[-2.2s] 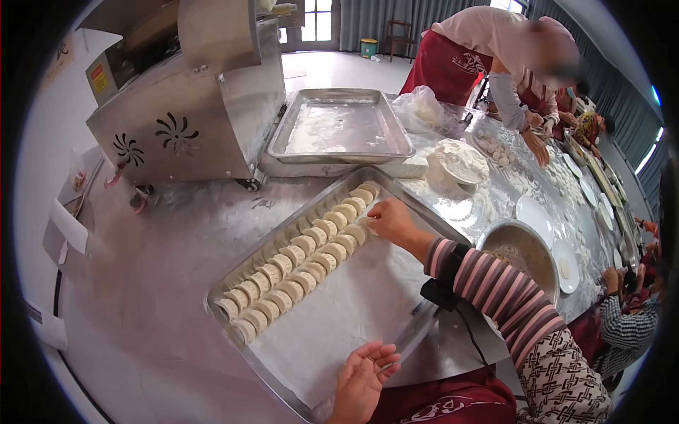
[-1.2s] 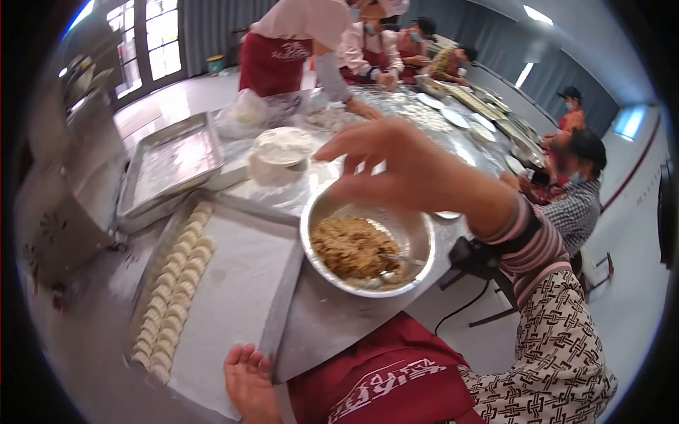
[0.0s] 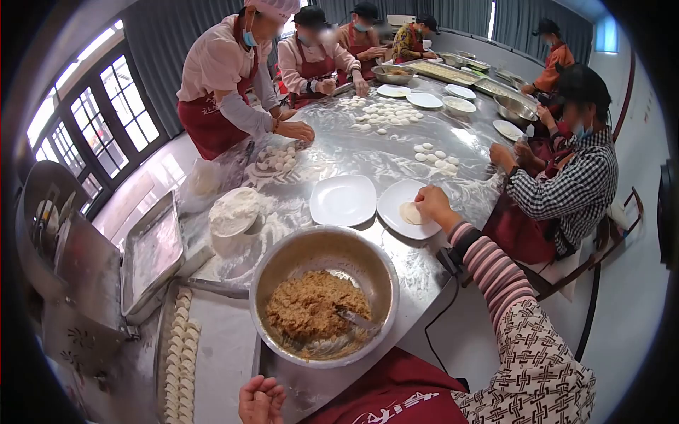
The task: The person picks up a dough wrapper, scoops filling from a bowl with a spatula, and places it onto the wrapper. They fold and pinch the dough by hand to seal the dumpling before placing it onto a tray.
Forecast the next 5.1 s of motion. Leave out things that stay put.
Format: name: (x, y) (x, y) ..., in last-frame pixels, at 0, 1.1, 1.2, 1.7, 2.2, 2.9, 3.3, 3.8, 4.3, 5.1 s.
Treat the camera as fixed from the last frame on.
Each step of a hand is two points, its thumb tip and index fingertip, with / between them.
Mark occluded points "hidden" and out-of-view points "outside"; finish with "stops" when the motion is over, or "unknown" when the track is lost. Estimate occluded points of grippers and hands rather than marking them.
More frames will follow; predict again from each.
round dough wrapper: (411, 213) (281, 367) (280, 370) (298, 385) (296, 384) (287, 376) (284, 356) (280, 367) (273, 368) (305, 335)
flat metal spatula: (358, 319) (358, 319) (349, 317) (346, 325) (350, 340) (357, 328) (352, 312) (341, 335) (321, 334) (302, 363)
left hand: (260, 393)/(260, 378) (258, 372)/(253, 365) (265, 374)/(259, 367) (283, 391)/(283, 376) (272, 389)/(279, 376) (260, 382)/(267, 367) (256, 361)/(266, 346) (250, 371)/(260, 356) (241, 376)/(250, 362) (249, 350)/(278, 329)
right hand: (416, 204)/(417, 201) (368, 344)/(358, 314) (365, 340)/(358, 322) (352, 335)/(350, 331) (350, 349)/(346, 347) (363, 314)/(361, 319) (367, 294)/(363, 299) (342, 338)/(339, 333) (325, 327)/(324, 329) (337, 389)/(332, 385)

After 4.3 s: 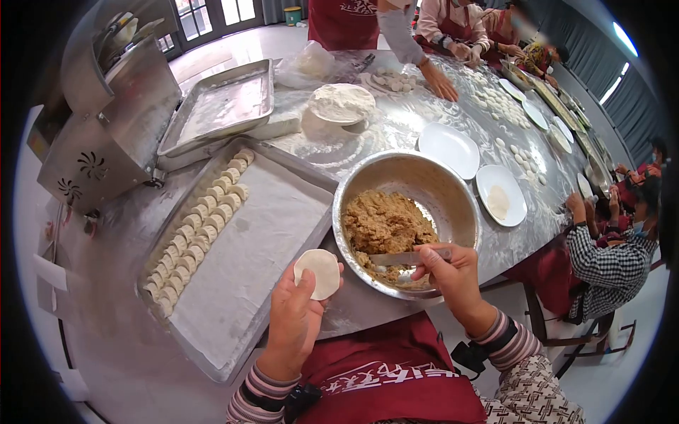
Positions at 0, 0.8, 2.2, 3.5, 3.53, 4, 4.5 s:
round dough wrapper: (317, 273) (371, 258) (384, 284) (374, 279) (377, 283) (366, 278) (389, 287)
flat metal spatula: (408, 258) (392, 282) (424, 272) (418, 273) (419, 268) (459, 242) (462, 263)
left hand: (309, 268)/(320, 256) (331, 241)/(372, 232) (346, 255)/(392, 256) (327, 254)/(380, 253) (332, 256)/(384, 257) (329, 261)/(369, 251) (347, 264)/(395, 261)
right hand: (425, 252)/(417, 254) (413, 321)/(415, 314) (465, 247)/(454, 250) (460, 248)/(452, 251) (459, 243)/(450, 247) (481, 231)/(482, 230) (416, 315)/(415, 308)

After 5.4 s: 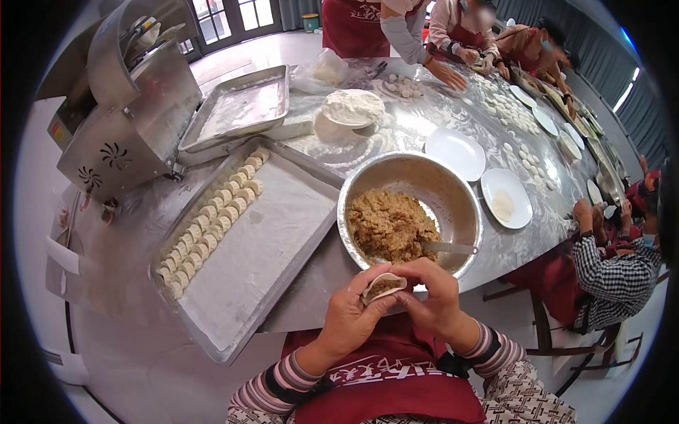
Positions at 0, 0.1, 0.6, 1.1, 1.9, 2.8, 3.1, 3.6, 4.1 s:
right hand: (394, 293)/(397, 274) (399, 288)/(403, 270) (403, 288)/(407, 278) (398, 290)/(401, 280) (397, 288)/(403, 280) (399, 290)/(405, 280) (399, 291)/(406, 281) (396, 287)/(402, 277) (400, 296)/(407, 289)

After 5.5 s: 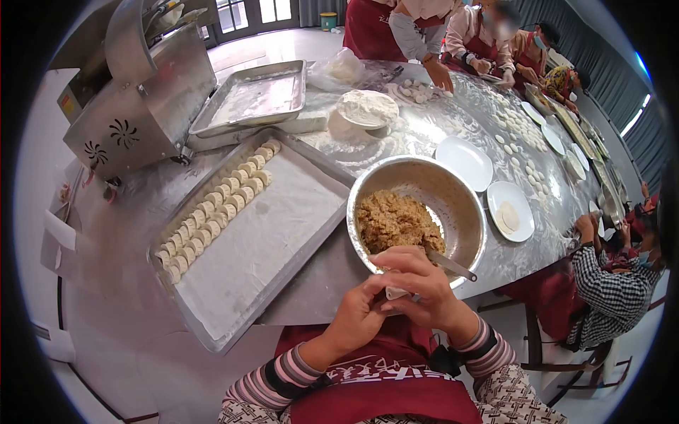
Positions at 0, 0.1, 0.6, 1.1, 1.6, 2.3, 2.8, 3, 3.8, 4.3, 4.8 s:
round dough wrapper: (396, 291) (392, 294) (382, 292) (379, 292) (379, 287) (379, 281) (385, 275) (385, 277) (339, 298) hidden hidden
left hand: (392, 303)/(400, 280) (393, 304)/(399, 280) (390, 299)/(391, 275) (389, 295)/(386, 268) (387, 292)/(384, 263) (394, 286)/(389, 260) (397, 280)/(389, 257) (400, 282)/(390, 255) (312, 273)/(362, 268) (282, 280)/(333, 279) (287, 282)/(330, 277)
right hand: (385, 297)/(384, 275) (381, 308)/(373, 288) (375, 311)/(367, 292) (375, 305)/(372, 291) (379, 293)/(379, 279) (382, 293)/(386, 272) (387, 280)/(393, 261) (395, 277)/(402, 263) (348, 301)/(334, 289) (318, 327)/(309, 316) (320, 331)/(319, 323)

